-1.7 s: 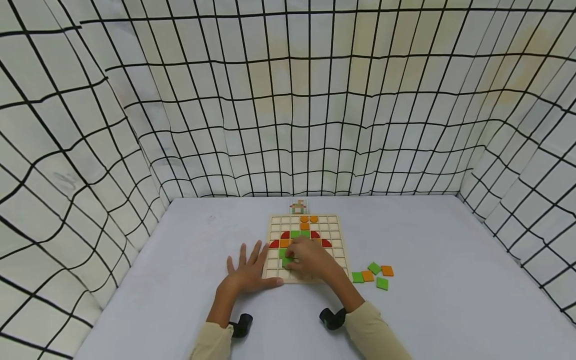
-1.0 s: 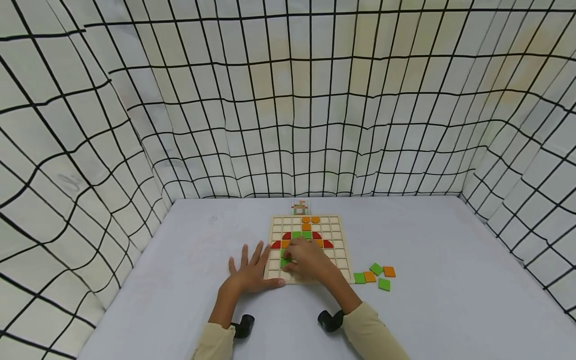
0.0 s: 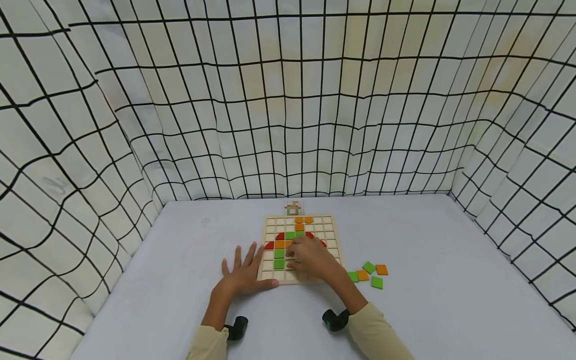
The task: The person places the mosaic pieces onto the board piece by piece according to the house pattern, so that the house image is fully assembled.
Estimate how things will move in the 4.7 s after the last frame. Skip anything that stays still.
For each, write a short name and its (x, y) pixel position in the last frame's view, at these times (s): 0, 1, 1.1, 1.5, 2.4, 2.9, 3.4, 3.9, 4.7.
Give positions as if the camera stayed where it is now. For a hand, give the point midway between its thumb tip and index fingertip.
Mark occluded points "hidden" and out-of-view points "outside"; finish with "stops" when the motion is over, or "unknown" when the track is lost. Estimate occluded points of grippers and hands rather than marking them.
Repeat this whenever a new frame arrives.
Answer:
green square tile: (354, 277) (354, 277) (354, 277) (352, 276) (352, 273) (343, 268) (323, 265) (313, 263) (312, 263)
right hand: (276, 262) (326, 261) (330, 264) (339, 275) (340, 274) (330, 268) (310, 264) (301, 262) (299, 264)

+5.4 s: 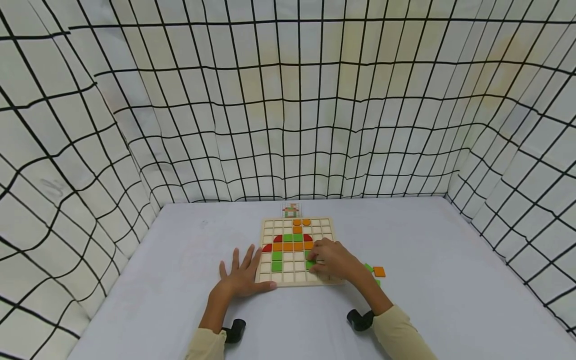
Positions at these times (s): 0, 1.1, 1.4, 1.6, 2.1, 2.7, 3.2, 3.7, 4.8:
green square tile: (368, 268) hidden hidden hidden (368, 268) (367, 269) (367, 269) (364, 265) (302, 268)
right hand: (297, 267) (322, 260) (334, 261) (340, 264) (349, 274) (355, 269) (354, 270) (352, 267) (291, 270)

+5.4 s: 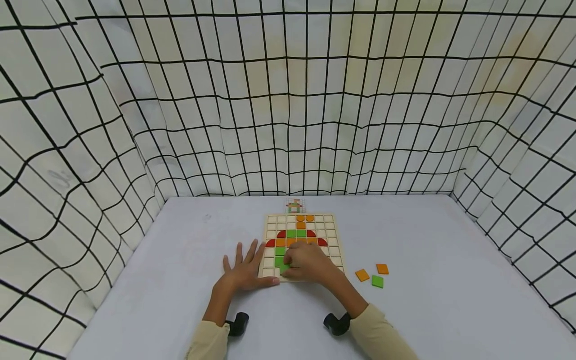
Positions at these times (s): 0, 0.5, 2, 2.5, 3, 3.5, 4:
right hand: (273, 270) (272, 272) (276, 270) (291, 263) (315, 263) (336, 270) (346, 277)

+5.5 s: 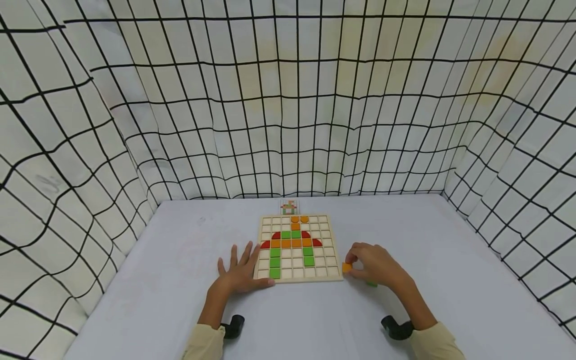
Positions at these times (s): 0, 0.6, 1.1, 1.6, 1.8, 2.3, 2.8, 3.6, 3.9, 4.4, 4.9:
orange square tile: (347, 268) (326, 265) (307, 264) (291, 270) (288, 272) stops
right hand: (335, 268) (315, 265) (295, 265) (279, 271) (277, 273) (275, 273) (276, 274) (279, 271) (288, 267) (315, 261) (344, 259)

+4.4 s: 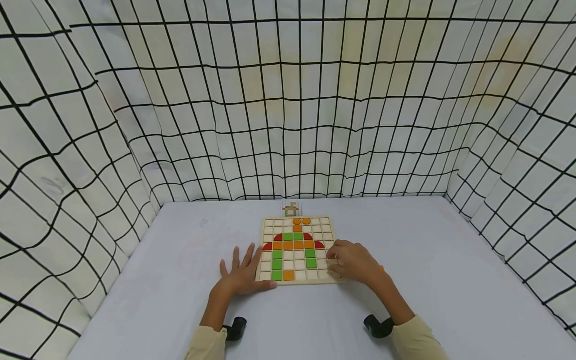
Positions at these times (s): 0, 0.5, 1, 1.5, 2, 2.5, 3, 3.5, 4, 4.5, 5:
orange square tile: (382, 268) (380, 268) (378, 269) (380, 269) (379, 269) (370, 268) (350, 268) (319, 270) (303, 273) stops
right hand: (317, 263) (346, 261) (365, 269) (368, 270) (367, 270) (358, 269) (338, 269) (307, 271) (291, 273) stops

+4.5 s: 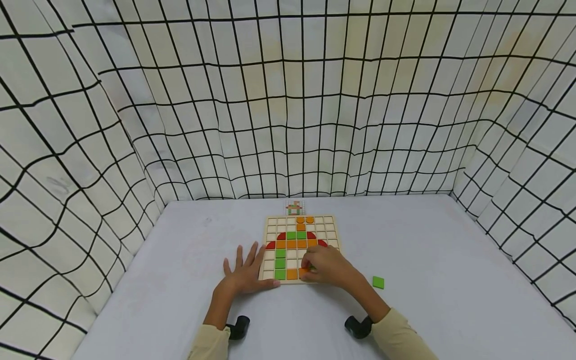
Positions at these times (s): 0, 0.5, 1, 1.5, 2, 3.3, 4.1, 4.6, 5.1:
green square tile: (378, 282) (378, 282) (378, 282) (378, 282) (378, 282) (377, 279) (378, 281) (373, 280) (344, 273)
right hand: (291, 274) (290, 274) (291, 274) (291, 274) (298, 271) (359, 280) (364, 282) (361, 281) (331, 275)

